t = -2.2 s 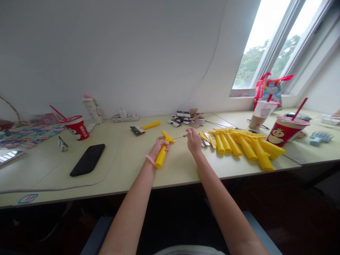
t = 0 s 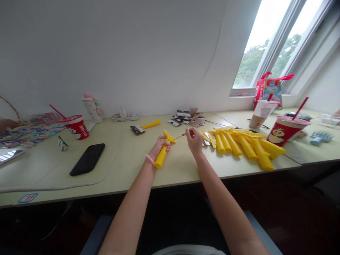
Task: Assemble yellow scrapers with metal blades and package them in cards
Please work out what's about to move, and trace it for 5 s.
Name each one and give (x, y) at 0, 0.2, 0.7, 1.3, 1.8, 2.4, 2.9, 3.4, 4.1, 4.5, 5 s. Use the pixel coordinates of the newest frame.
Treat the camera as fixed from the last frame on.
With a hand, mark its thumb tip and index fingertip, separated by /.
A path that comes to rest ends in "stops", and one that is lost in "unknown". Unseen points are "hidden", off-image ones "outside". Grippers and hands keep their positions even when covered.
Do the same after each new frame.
small red-handled screwdriver: (183, 135) (184, 135) (184, 135) (185, 135) (185, 135) (184, 137) (187, 140) (187, 140) hidden hidden hidden
left hand: (169, 145)/(167, 136) (170, 145)/(167, 136) (170, 145)/(168, 136) (170, 145)/(168, 136) (170, 145)/(168, 136) (162, 138)/(157, 131) (162, 138)/(158, 131) (163, 139)/(159, 131) (172, 145)/(172, 135) (174, 147)/(173, 137) (171, 144)/(169, 134)
right hand: (188, 129)/(187, 134) (189, 129)/(189, 136) (190, 130)/(188, 130) (190, 130)/(188, 131) (190, 130)/(188, 131) (187, 138)/(185, 139) (169, 139)/(170, 140) (172, 139)/(172, 139) (175, 131)/(176, 134) (174, 133)/(175, 135) (183, 132)/(182, 133)

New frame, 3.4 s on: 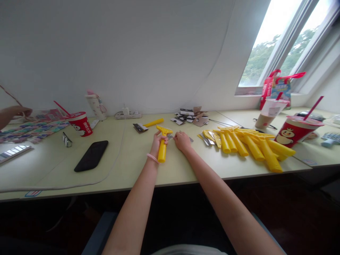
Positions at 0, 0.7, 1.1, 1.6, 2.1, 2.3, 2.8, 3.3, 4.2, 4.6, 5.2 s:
yellow scraper with metal blade: (163, 146) (168, 151) (169, 152) (167, 150) (166, 150) (166, 150) (167, 150) stops
small red-handled screwdriver: (191, 140) hidden hidden hidden (191, 131) (190, 126) (187, 130) (187, 130) (188, 132) stops
left hand: (166, 137)/(162, 129) (176, 144)/(176, 134) (177, 145)/(177, 135) (175, 143)/(173, 132) (172, 141)/(169, 132) (173, 142)/(170, 133) (173, 143)/(171, 134) (174, 144)/(172, 135) stops
right hand: (175, 137)/(175, 138) (179, 130)/(179, 132) (178, 132)/(179, 134) (186, 131)/(185, 132) (193, 130)/(194, 132) (195, 126)/(194, 125) (192, 130)/(190, 129) (192, 129)/(191, 128) (196, 127)/(192, 128) stops

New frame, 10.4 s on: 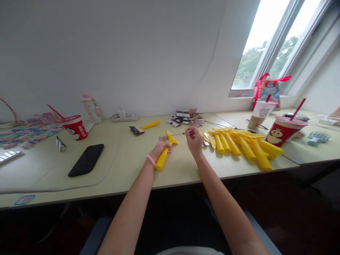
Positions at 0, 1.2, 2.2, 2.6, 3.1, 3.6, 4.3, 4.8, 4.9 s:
yellow scraper with metal blade: (164, 154) (163, 152) (160, 149) (160, 148) (160, 147) (156, 142) (168, 138) (189, 146) (192, 146)
small red-handled screwdriver: (183, 133) (192, 129) hidden hidden hidden (186, 138) stops
black and white packaging card: hidden hidden hidden hidden (171, 123) (173, 127) (174, 141) (178, 130) (177, 134)
left hand: (171, 146)/(169, 138) (170, 144)/(169, 135) (163, 137)/(163, 133) (163, 137)/(163, 133) (163, 137)/(163, 133) (152, 135)/(156, 131) (163, 133)/(165, 132) (166, 133)/(170, 132) (167, 133)/(172, 133)
right hand: (187, 130)/(187, 131) (197, 128)/(195, 126) (177, 135)/(177, 132) (172, 129)/(172, 126) (170, 124)/(171, 125) (190, 128)/(190, 123) (184, 140)/(183, 141) (187, 131)/(188, 132) (186, 131)/(188, 132)

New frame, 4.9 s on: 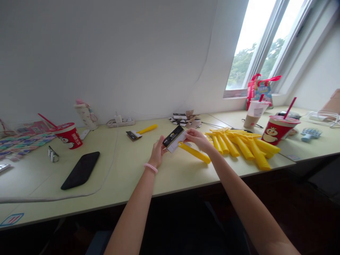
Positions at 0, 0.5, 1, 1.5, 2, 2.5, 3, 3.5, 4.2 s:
yellow scraper with metal blade: (190, 150) (183, 144) (179, 140) (144, 131) (148, 132) stops
black and white packaging card: (174, 139) (170, 140) (166, 141) (135, 139) (136, 134) stops
yellow scraper handle: hidden hidden hidden (237, 146) (237, 146) (237, 146) (232, 140) (172, 151) (166, 161)
left hand: (164, 137)/(170, 137) (169, 142)/(166, 135) (166, 144)/(166, 139) (137, 141)/(136, 137) (142, 140)/(138, 140) (148, 134)/(146, 131) (171, 142)/(174, 137) (161, 135)/(165, 136) (163, 140)/(164, 142)
right hand: (184, 134)/(185, 135) (183, 149)/(181, 132) (186, 142)/(180, 137) (192, 143)/(185, 139) (189, 146)/(182, 146) (213, 138)/(212, 136) (226, 136)/(227, 134) (171, 149)/(165, 144) (203, 136)/(206, 136)

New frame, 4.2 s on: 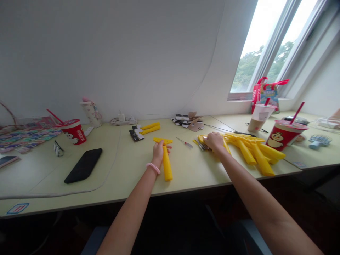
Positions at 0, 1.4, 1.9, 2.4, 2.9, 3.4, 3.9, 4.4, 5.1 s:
yellow scraper handle: (166, 160) (167, 162) (166, 165) (167, 164) (167, 165) (167, 166) (166, 168) (165, 168) (169, 168)
metal scraper blade: hidden (181, 139) (176, 135) (171, 134) (169, 140) (170, 140) (169, 142) (167, 142) (169, 143)
left hand: (164, 140)/(165, 142) (170, 142)/(170, 143) (173, 143)/(173, 145) (172, 143)/(173, 145) (171, 142)/(172, 144) (172, 142)/(173, 144) (167, 141)/(166, 144) (161, 140)/(160, 145) (161, 141)/(163, 145)
right hand: (205, 137)/(208, 139) (183, 134)/(182, 134) (182, 135)/(183, 134) (177, 139)/(175, 137) (176, 144)/(174, 143) (174, 144)/(174, 142) (174, 147)/(173, 148) (173, 145)/(173, 148) (175, 145)/(177, 148)

